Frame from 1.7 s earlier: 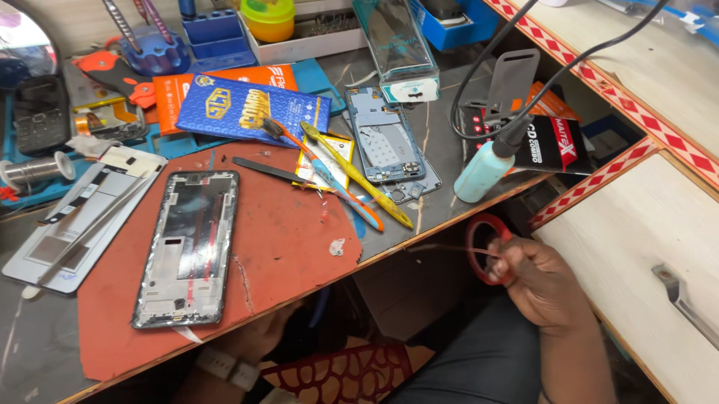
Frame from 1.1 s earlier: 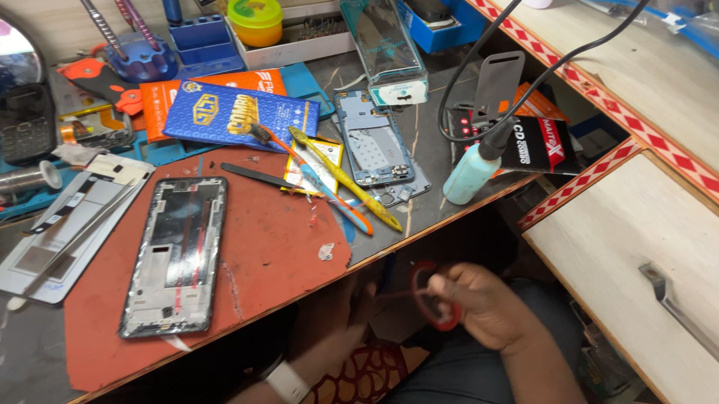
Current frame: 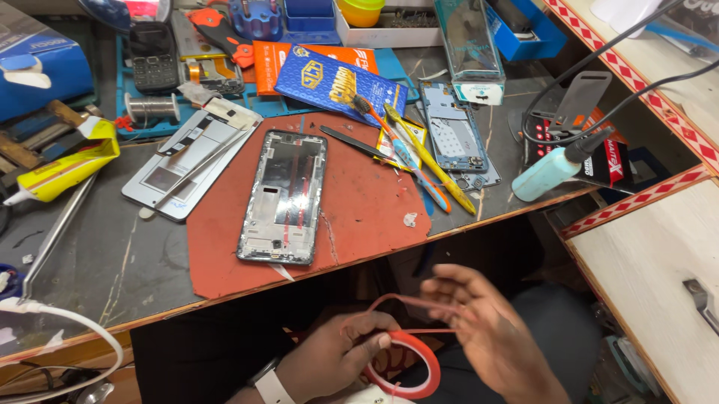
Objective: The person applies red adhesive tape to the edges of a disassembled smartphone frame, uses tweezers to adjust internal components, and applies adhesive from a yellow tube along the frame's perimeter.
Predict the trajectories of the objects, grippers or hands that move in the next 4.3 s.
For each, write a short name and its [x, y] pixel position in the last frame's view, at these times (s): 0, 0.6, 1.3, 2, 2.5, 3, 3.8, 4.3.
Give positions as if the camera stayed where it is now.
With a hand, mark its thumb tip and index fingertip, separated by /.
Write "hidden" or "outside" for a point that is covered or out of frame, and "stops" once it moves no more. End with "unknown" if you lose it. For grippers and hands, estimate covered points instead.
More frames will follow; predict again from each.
red adhesive tape roll: [402, 364] [392, 351] [367, 354] [101, 315] [76, 319] [394, 337] [443, 361] [443, 343]
left hand: [392, 343]/[401, 340] [386, 351]/[399, 340] [357, 357]/[387, 330] [88, 282]/[101, 262] [71, 297]/[82, 270] [403, 342]/[397, 300] [416, 348]/[405, 350] [404, 344]/[395, 339]
right hand: [481, 300]/[443, 273] [466, 368]/[416, 300] [404, 375]/[386, 368] [459, 343]/[438, 344] [484, 330]/[463, 322] [455, 322]/[392, 332] [473, 340]/[455, 353] [439, 371]/[437, 343]

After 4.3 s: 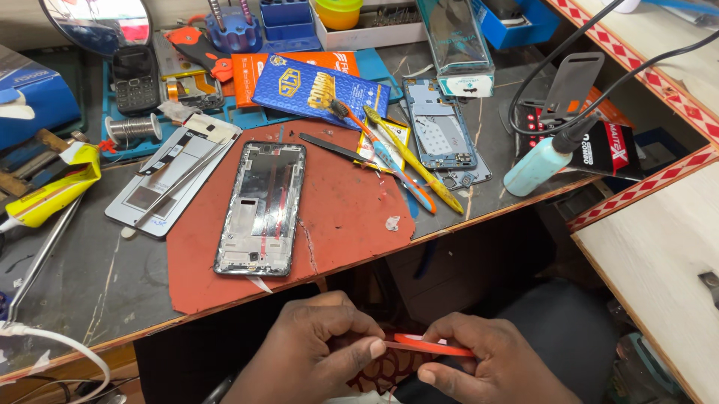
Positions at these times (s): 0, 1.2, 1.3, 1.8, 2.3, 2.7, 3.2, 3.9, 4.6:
red adhesive tape roll: [431, 346] [433, 345] [428, 350] [428, 341] [447, 331] [450, 329] [458, 311] [394, 361] [388, 344]
left hand: [382, 349]/[376, 344] [397, 358]/[398, 345] [391, 353]/[390, 347] [380, 360]/[386, 304] [367, 344]/[376, 335] [398, 357]/[406, 343] [394, 346]/[390, 329] [381, 366]/[355, 361] [361, 325]/[357, 341]
right hand: [426, 376]/[426, 346] [453, 350]/[448, 334] [458, 372]/[435, 332] [433, 348]/[434, 339] [460, 329]/[454, 326] [471, 327]/[462, 322] [500, 304]/[483, 297] [400, 366]/[400, 360] [393, 358]/[386, 339]

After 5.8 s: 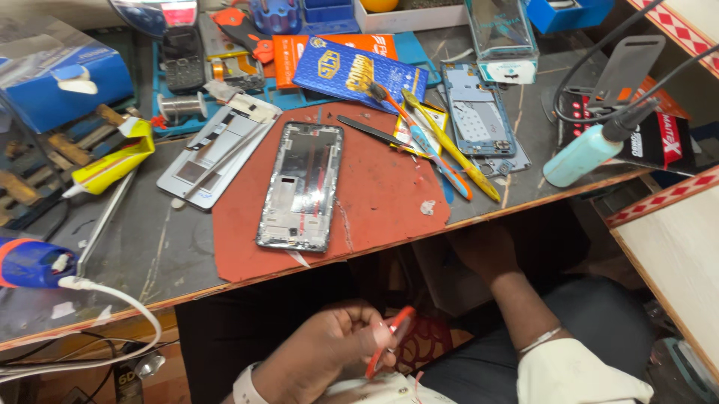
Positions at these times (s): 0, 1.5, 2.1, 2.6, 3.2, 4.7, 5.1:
red adhesive tape roll: [389, 341] [416, 354] [411, 346] [408, 312] [430, 288] [412, 312] [429, 338]
blue-handled cutters: hidden [459, 347] [470, 328] [483, 356] [443, 322] [561, 310] [529, 278]
left hand: [386, 332]/[381, 340] [388, 356]/[365, 338] [383, 332]/[351, 327] [380, 313]/[359, 295] [408, 301]/[395, 286] [382, 309]/[365, 298] [389, 327]/[358, 297]
right hand: [446, 226]/[457, 203] [437, 365]/[446, 354] [452, 345]/[450, 319] [441, 377]/[424, 388] [415, 347]/[407, 362] [542, 327]/[546, 311] [474, 237]/[477, 228]

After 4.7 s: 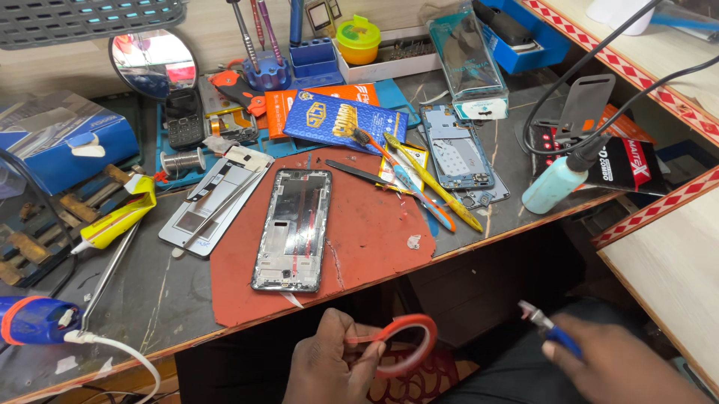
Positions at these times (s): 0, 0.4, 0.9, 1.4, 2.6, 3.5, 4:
red adhesive tape roll: [402, 345] [421, 369] [416, 363] [454, 280] [464, 274] stops
blue-handled cutters: [553, 330] [518, 299] [481, 265] stops
black and silver smartphone frame: [292, 230] [292, 230] [292, 230] [292, 230] [292, 230] [372, 304] outside
short strip of red tape: [359, 338] [361, 332] [357, 334] [346, 327] [457, 323] [450, 271] [432, 318]
left hand: [375, 343]/[356, 334] [382, 361]/[350, 333] [384, 362]/[350, 336] [353, 382]/[339, 340] [287, 305]/[267, 293] [338, 303]/[312, 249] [344, 396]/[362, 385]
right hand: [538, 348]/[542, 332] [468, 261]/[470, 253] [439, 361]/[429, 358] [470, 276]/[468, 273] [504, 355]/[499, 333] [439, 355]/[460, 283] [459, 397]/[460, 332]

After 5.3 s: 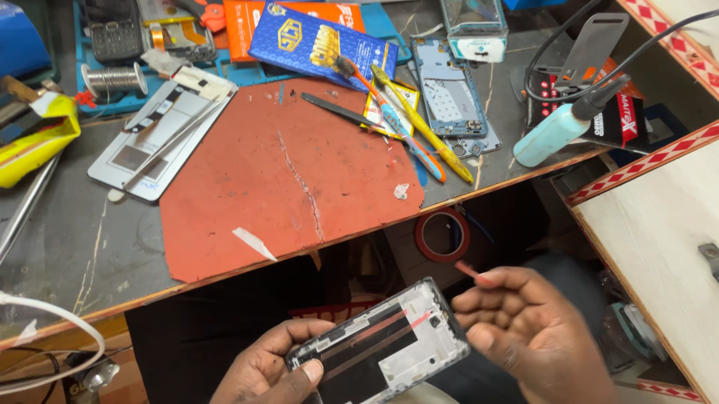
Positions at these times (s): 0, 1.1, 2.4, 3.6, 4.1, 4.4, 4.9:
black and silver smartphone frame: [379, 348] [389, 340] [380, 347] [398, 352] stops
short strip of red tape: [470, 270] [383, 317] [434, 391] [408, 364] stops
left hand: [314, 356]/[327, 327] [386, 316]/[383, 267] [374, 339]/[365, 265] [408, 403]/[366, 268] outside/[366, 272] outside/[367, 271] [404, 396]/[367, 275]
right hand: [483, 330]/[483, 282] [454, 305]/[454, 310] [448, 374]/[466, 362] [414, 331]/[423, 324] [411, 332]/[426, 317] [412, 325]/[422, 312] [410, 329]/[422, 312]

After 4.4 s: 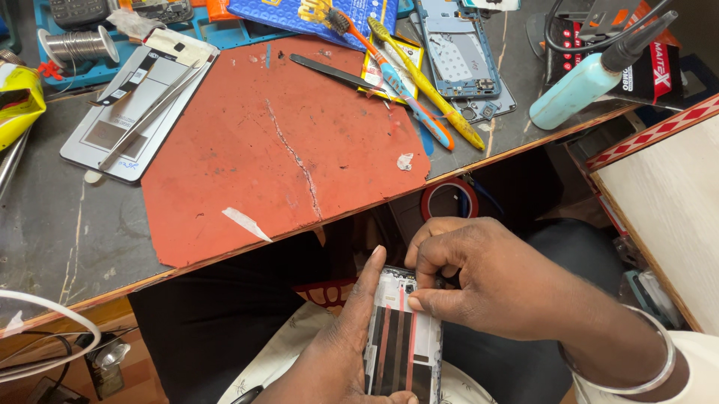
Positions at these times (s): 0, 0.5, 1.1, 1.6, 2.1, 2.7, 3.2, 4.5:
black and silver smartphone frame: [406, 341] [406, 344] [404, 348] [406, 342] [428, 301] [307, 242] [223, 219] [245, 239]
black tweezers: [335, 73] [335, 73] [335, 73] [335, 73] [335, 73] [335, 73] [312, 67] [379, 209]
short strip of red tape: [412, 345] [413, 346] [414, 340] [415, 334] [442, 302] [295, 257] [204, 241] hidden
left hand: [414, 393]/[371, 253] [415, 383]/[370, 257] [381, 322]/[389, 276] [413, 363]/[377, 261] [407, 318]/[367, 225] [210, 230]/[194, 162] [157, 158]/[156, 94] [225, 196]/[234, 151]
right hand: [421, 310]/[432, 295] [419, 314]/[431, 295] [421, 320]/[444, 258] [423, 286]/[433, 244] [474, 306]/[447, 226] [536, 271]/[420, 228] [347, 80]/[322, 64] [334, 209]/[333, 177]

